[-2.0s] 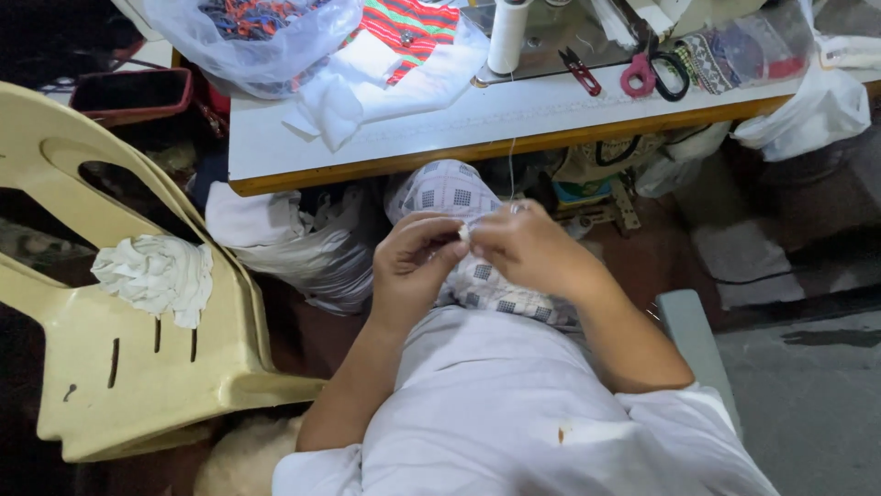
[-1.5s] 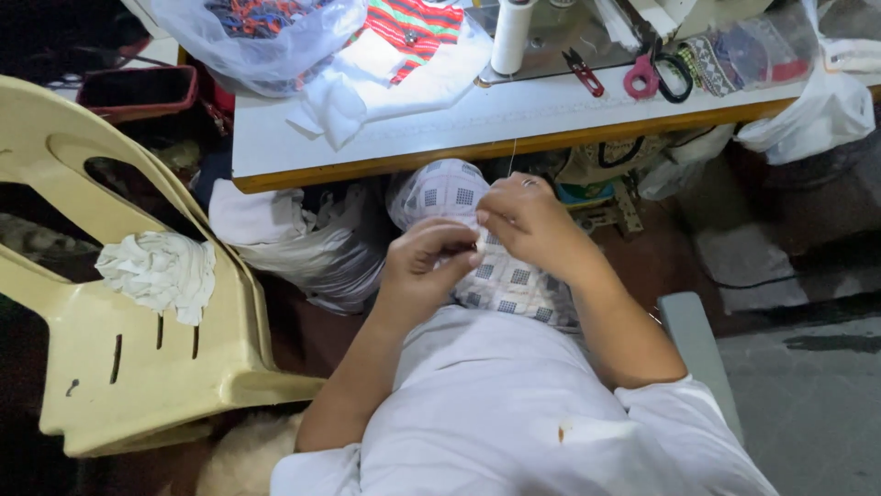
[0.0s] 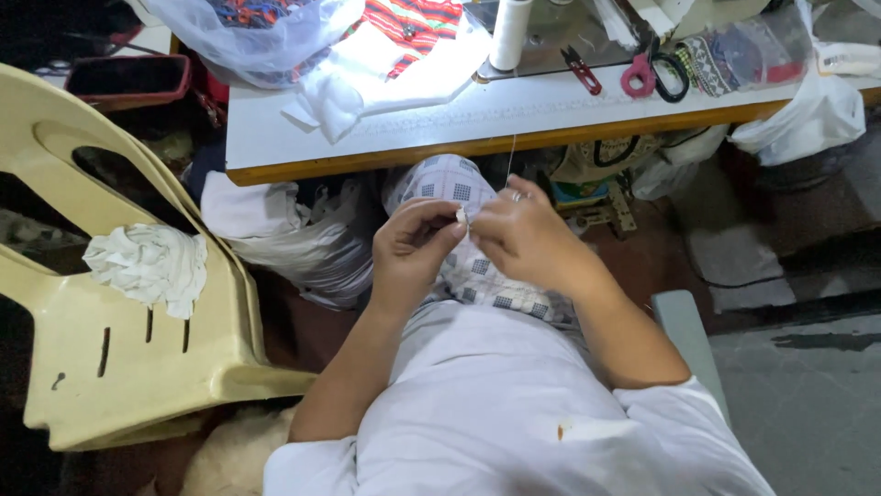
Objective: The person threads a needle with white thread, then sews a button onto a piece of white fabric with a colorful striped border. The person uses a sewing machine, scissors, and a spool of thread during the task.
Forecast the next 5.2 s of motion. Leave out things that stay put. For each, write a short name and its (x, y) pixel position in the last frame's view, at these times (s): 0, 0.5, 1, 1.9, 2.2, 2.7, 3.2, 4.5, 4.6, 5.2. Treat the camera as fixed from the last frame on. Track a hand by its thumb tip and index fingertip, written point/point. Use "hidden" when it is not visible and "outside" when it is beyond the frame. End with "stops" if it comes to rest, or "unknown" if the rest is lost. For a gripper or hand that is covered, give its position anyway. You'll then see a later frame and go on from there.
small round bobbin with white thread: (461, 216) (423, 200) (418, 120) (413, 98) stops
strand of white thread: (511, 165) (521, 169) (474, 158) (440, 37) (422, 17) (414, 15) (417, 18) (419, 25) stops
left hand: (463, 225)/(455, 208) (428, 205)/(419, 195) (420, 123)/(417, 116) (424, 54)/(434, 37) (411, 43)/(422, 38) (409, 45)/(416, 39) (410, 53)/(413, 51) (420, 56)/(421, 53) stops
right hand: (477, 242)/(477, 245) (494, 224)/(501, 236) (487, 175)/(490, 178) (446, 15)/(443, 31) outside/(418, 4) outside/(411, 3) outside/(416, 4) outside/(417, 1) outside/(416, 1) outside/(411, 5)

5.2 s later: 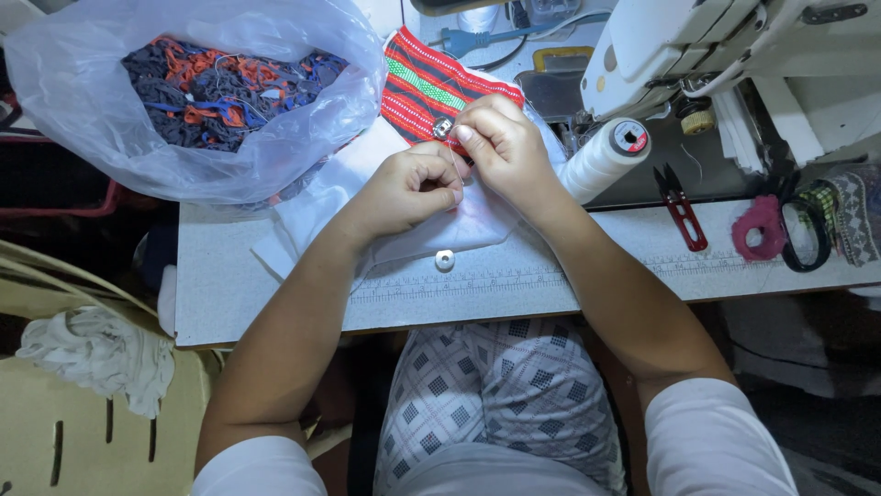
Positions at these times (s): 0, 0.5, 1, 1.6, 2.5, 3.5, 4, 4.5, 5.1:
left hand: (459, 200)/(457, 200) (449, 193)/(452, 193) (441, 186)/(446, 183) (434, 179)/(438, 177) (430, 175)/(432, 177) (445, 188)/(448, 179) (437, 188)/(441, 188) (435, 146)/(427, 131) outside
right hand: (461, 123)/(452, 130) (475, 148)/(466, 141) (458, 178)/(456, 177) (451, 175)/(454, 172) (453, 178)/(451, 177) (456, 157)/(455, 158) (463, 155)/(458, 155) (486, 136)/(463, 123) (763, 259)/(773, 244)

